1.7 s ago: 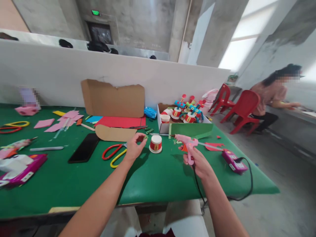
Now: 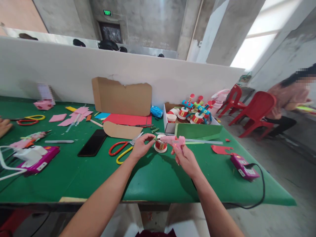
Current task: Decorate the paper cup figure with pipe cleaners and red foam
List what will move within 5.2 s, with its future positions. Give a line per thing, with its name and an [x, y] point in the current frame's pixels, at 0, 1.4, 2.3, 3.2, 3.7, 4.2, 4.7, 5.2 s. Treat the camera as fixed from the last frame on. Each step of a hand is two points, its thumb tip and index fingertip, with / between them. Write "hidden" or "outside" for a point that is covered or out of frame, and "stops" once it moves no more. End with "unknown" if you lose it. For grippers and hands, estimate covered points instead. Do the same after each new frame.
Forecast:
pink hot glue gun: [175, 142] [175, 142] [178, 142] [205, 152] [204, 154] stops
green coiled pipe cleaner: [151, 139] [151, 139] [152, 139] [146, 137] [149, 132] [148, 137] [149, 139] [150, 139]
left hand: [155, 140]/[156, 138] [156, 140]/[156, 138] [157, 140]/[156, 138] [147, 132]/[146, 130] [150, 135]/[149, 131] [152, 137]/[153, 135] [153, 139]/[155, 137] [153, 139]/[156, 138]
right hand: [174, 145]/[173, 152] [174, 145]/[175, 153] [176, 144]/[175, 149] [202, 156]/[208, 162] [158, 143]/[164, 131] [157, 144]/[160, 135] stops

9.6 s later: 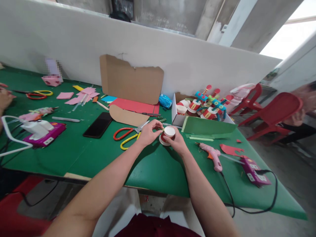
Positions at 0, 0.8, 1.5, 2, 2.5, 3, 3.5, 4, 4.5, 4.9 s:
left hand: [162, 131]/[162, 127] [162, 131]/[162, 126] [162, 131]/[162, 126] [162, 131]/[162, 126] [162, 131]/[163, 127] [153, 121]/[154, 122] [152, 122]/[153, 121] [154, 123]/[154, 126] [155, 133]/[156, 127] [156, 118]/[156, 120]
right hand: [163, 136]/[166, 127] [163, 136]/[166, 127] [163, 137]/[166, 127] [164, 136]/[166, 127] [163, 137]/[169, 122] [170, 133]/[171, 123] [165, 138]/[170, 123] [165, 138]/[169, 125] [164, 141]/[167, 126] [191, 126]/[184, 131]

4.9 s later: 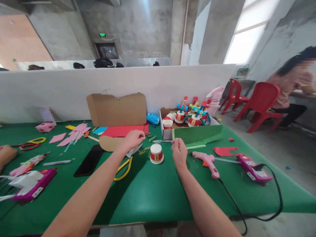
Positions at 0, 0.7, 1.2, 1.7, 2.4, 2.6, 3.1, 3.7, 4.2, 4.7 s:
green coiled pipe cleaner: [153, 138] [153, 131] [170, 140] [167, 141] [163, 141] [166, 143] [165, 141] [168, 141] [164, 150] [159, 153]
left hand: [143, 138]/[144, 140] [153, 132]/[151, 131] [173, 143]/[169, 143] [166, 140]/[163, 137] [159, 141]/[157, 137] [162, 145]/[163, 141] [161, 144]/[164, 138] [161, 151]/[158, 140] [165, 152]/[165, 148] [162, 148]/[163, 143]
right hand: [174, 138]/[171, 144] [170, 138]/[167, 141] [172, 139]/[171, 136] [167, 142]/[167, 137] [170, 141]/[171, 134] [165, 145]/[166, 135] [166, 145]/[165, 141] [169, 142]/[170, 139] [166, 150]/[164, 147] [207, 157]/[208, 158]

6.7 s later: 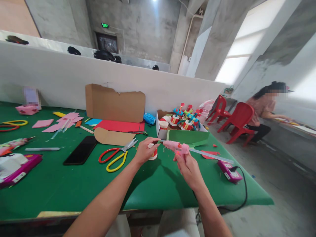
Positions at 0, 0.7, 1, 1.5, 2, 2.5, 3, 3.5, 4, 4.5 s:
pink hot glue gun: [178, 147] [178, 148] [177, 147] [177, 147] [178, 147] [178, 148] [179, 147] [181, 146] [190, 148] hidden
left hand: [158, 144]/[161, 141] [159, 144]/[161, 141] [158, 144]/[161, 141] [159, 144]/[161, 141] [159, 144]/[162, 141] [159, 144]/[162, 141] [160, 145]/[162, 141] [160, 143]/[161, 139] [155, 139]/[156, 135] [153, 138]/[153, 134]
right hand: [176, 154]/[175, 159] [176, 154]/[174, 157] [177, 154]/[174, 157] [177, 154]/[174, 154] [177, 154]/[174, 156] [177, 153]/[174, 155] [178, 153]/[174, 155] [180, 150]/[178, 155] [184, 155]/[183, 155] unknown

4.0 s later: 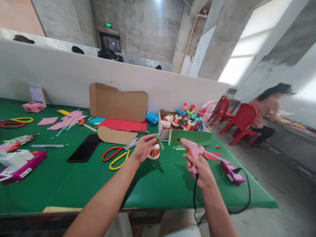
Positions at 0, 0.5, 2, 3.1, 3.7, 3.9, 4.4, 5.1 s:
pink hot glue gun: [193, 149] hidden [199, 158] stops
green coiled pipe cleaner: [159, 142] [159, 140] [167, 142] [167, 146] stops
left hand: [158, 139]/[159, 135] [156, 137]/[156, 133] [142, 130]/[142, 129] [155, 153]/[155, 142] [154, 152]/[155, 140] [155, 152]/[155, 142] stops

